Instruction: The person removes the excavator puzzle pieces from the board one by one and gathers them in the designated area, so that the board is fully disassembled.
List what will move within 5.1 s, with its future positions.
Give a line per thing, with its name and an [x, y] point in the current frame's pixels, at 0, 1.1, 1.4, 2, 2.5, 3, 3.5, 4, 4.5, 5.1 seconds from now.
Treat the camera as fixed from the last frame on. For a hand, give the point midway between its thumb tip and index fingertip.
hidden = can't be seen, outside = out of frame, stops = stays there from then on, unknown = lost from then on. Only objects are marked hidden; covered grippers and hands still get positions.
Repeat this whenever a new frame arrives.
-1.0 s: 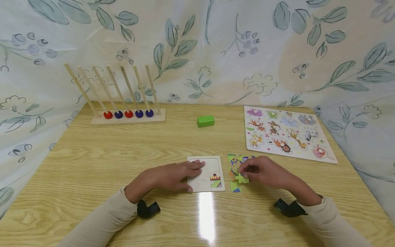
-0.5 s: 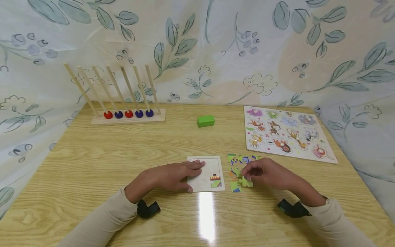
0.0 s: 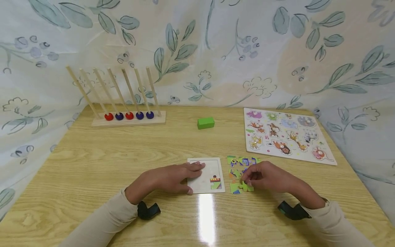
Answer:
green and orange jigsaw corner piece: [215, 183] [215, 183] [215, 183] [215, 183] [215, 183] [215, 183] [215, 183] [216, 183] [216, 185] [223, 183]
right hand: [247, 184] [247, 179] [242, 179] [229, 177] [220, 175] [216, 173] [217, 175] [215, 178] [216, 182] [223, 181]

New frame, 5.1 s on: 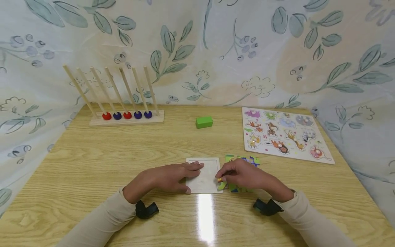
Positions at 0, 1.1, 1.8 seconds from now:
green and orange jigsaw corner piece: [222, 183] [241, 181] [251, 182]
right hand: [221, 180] [241, 177] [254, 179]

